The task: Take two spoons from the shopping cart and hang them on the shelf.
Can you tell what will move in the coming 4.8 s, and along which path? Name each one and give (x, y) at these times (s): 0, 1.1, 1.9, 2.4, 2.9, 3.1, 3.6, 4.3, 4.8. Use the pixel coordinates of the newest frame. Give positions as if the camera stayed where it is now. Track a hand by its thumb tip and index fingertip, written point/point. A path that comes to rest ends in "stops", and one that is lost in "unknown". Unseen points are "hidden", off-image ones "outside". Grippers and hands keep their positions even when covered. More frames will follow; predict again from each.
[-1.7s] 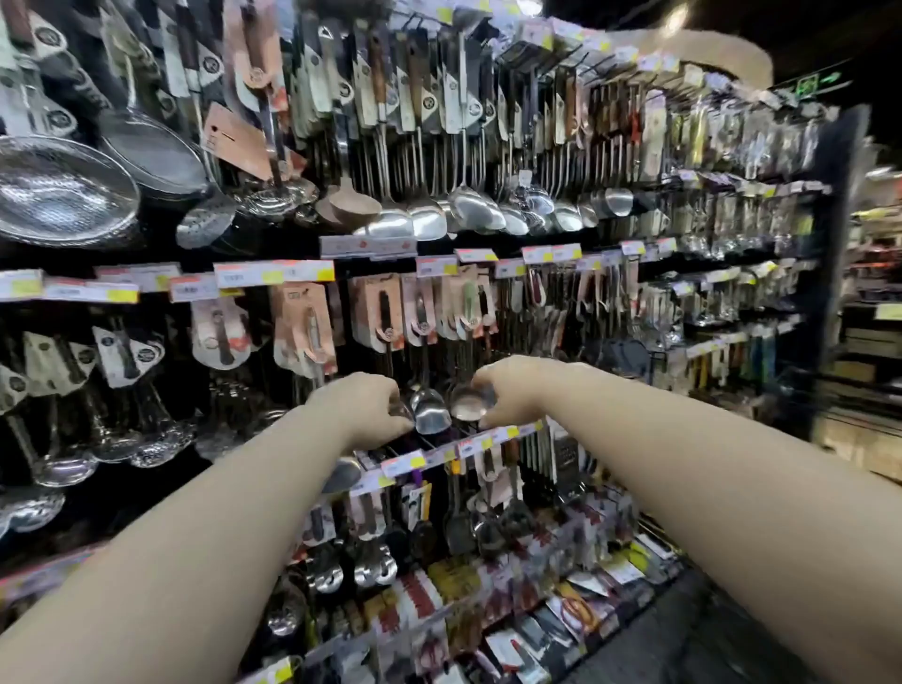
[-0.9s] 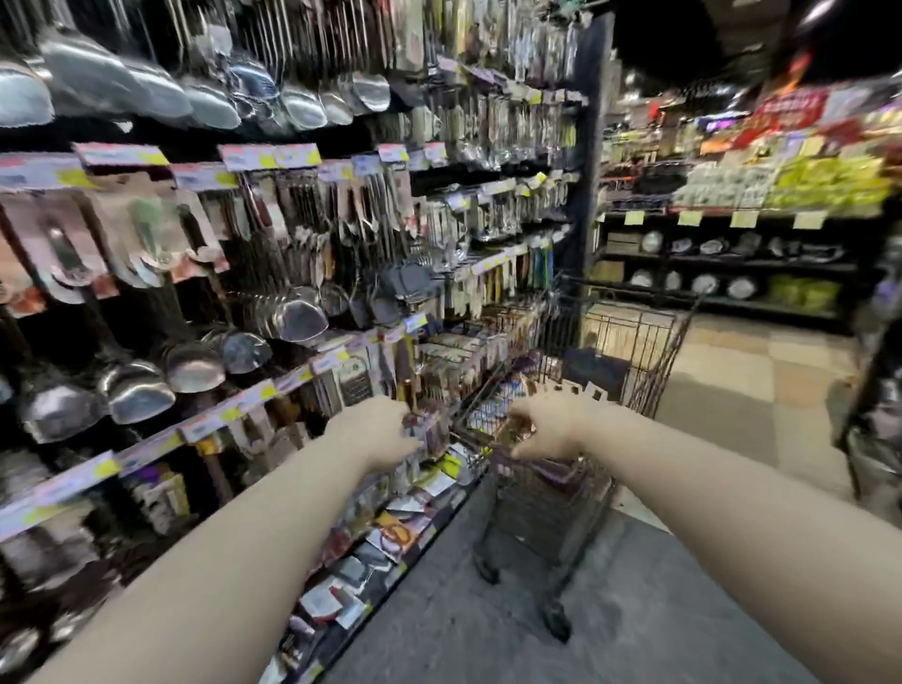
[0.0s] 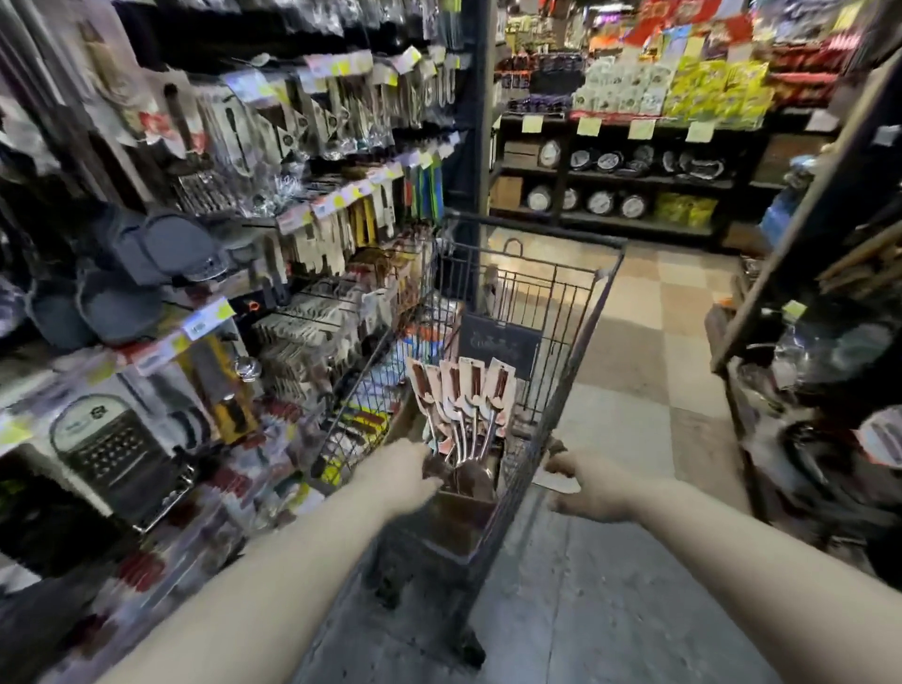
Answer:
steel spatula with red-brown handle on peach card: (490, 423) (490, 423) (488, 411) (458, 355) (381, 322) (297, 364) outside hidden hidden
steel spatula with red-brown handle on peach card: (433, 423) (433, 423) (428, 411) (422, 372) (337, 349) (225, 426) hidden hidden hidden
left hand: (443, 477)/(425, 464) (445, 418)/(438, 418) (432, 418)/(433, 424) (421, 372)/(430, 375) (337, 354)/(352, 358) (223, 428)/(250, 434) unknown
right hand: (546, 501)/(544, 473) (489, 421)/(486, 428) (479, 420)/(478, 423) (456, 359)/(457, 367) (378, 332)/(390, 336) (291, 374)/(292, 389) outside unknown

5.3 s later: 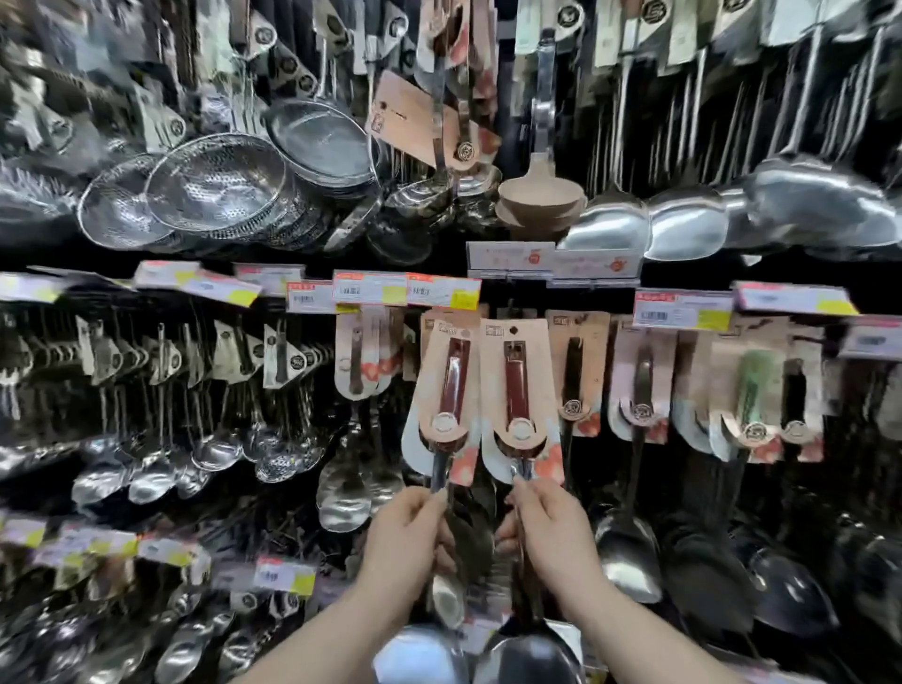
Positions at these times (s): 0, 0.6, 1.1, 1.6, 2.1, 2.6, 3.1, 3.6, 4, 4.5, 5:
steel spatula with red-brown handle on peach card: (524, 501) (509, 470) (509, 460) (505, 440) hidden hidden hidden hidden hidden hidden hidden
steel spatula with red-brown handle on peach card: (437, 501) (435, 467) (423, 464) (439, 454) (460, 461) (492, 445) (505, 451) (513, 442) (506, 430) stops
left hand: (440, 490)/(446, 521) (440, 459)/(443, 482) (425, 462)/(430, 482) (442, 457)/(445, 476) (465, 470)/(467, 492) (496, 448)/(505, 463) (509, 453)/(518, 467) (515, 448)/(518, 466) (501, 434)/(509, 445) (506, 441)/(488, 433) (509, 472)/(499, 457)
right hand: (516, 484)/(505, 508) (504, 433)/(490, 456) (509, 420)/(494, 441) (503, 420)/(495, 441) (479, 403)/(467, 417) (504, 379)/(493, 398) (513, 387)/(504, 411) (503, 426)/(520, 428) (497, 413)/(508, 415) (503, 400)/(514, 396) (501, 443)/(510, 437)

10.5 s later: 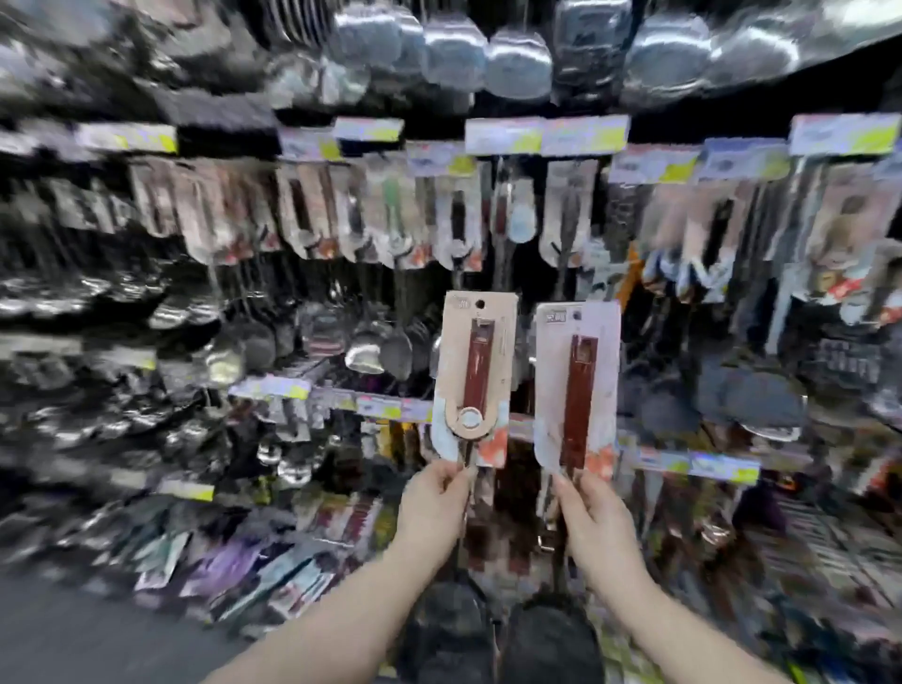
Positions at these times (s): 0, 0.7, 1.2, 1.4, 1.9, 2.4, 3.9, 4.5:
steel spatula with red-brown handle on lilac card: (565, 501) (209, 408) (233, 291) (239, 276) (235, 269) (258, 274) hidden hidden
steel spatula with red-brown handle on peach card: (464, 482) (66, 417) (155, 295) (173, 285) (174, 269) (169, 272) (199, 253) (222, 261)
left hand: (471, 465)/(465, 492) (77, 403)/(94, 423) (169, 290)/(164, 311) (184, 285)/(180, 300) (189, 270)/(182, 287) (187, 272)/(184, 287) (221, 250)/(210, 267) (246, 259)/(239, 270)
right hand: (556, 478)/(560, 510) (199, 385)/(199, 413) (230, 270)/(229, 286) (232, 255)/(229, 272) (232, 243)/(226, 262) (257, 240)/(251, 256) (212, 208)/(221, 213) (240, 241)/(254, 231)

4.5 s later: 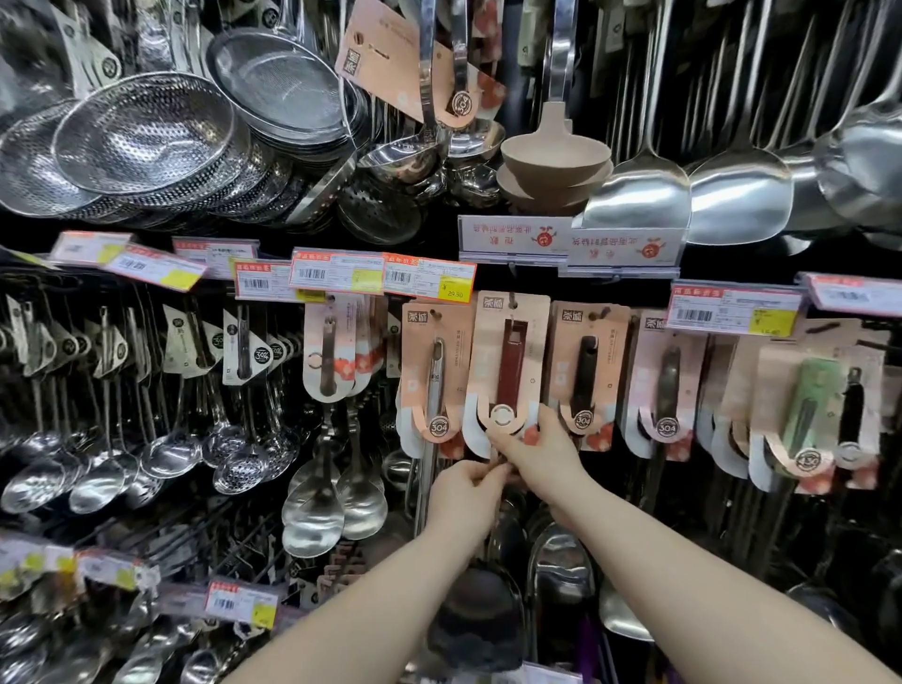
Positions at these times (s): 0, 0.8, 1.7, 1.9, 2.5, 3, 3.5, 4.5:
steel spatula with red-brown handle on peach card: (493, 477) (500, 444) (510, 441) stops
left hand: (505, 460)/(509, 488) (461, 457)/(457, 465) outside outside unknown
right hand: (489, 427)/(508, 409) (483, 423)/(517, 408) outside unknown

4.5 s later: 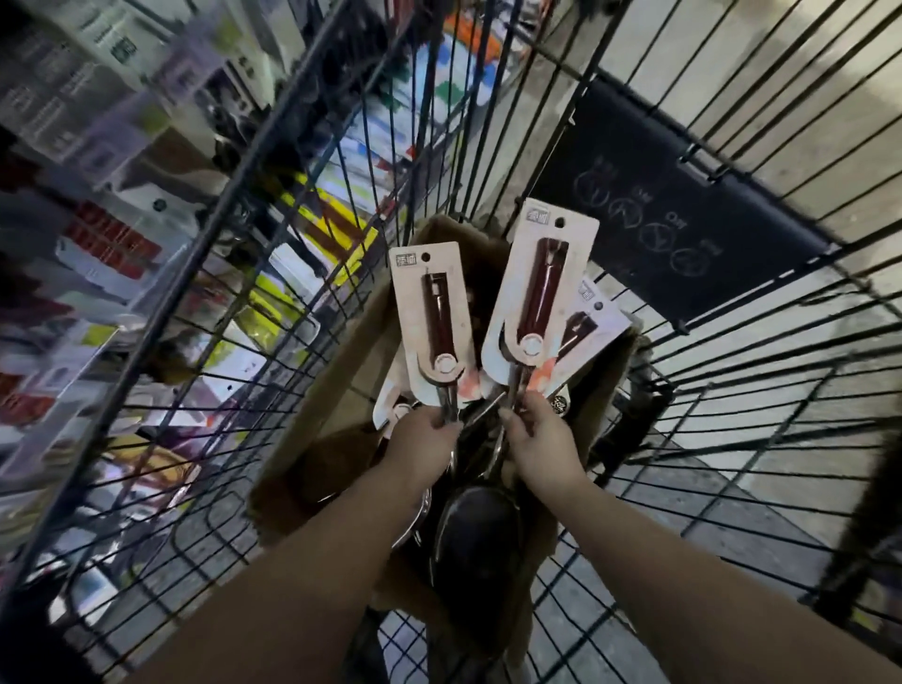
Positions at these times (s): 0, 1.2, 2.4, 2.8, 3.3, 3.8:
steel spatula with red-brown handle on peach card: (450, 416) outside hidden hidden hidden hidden

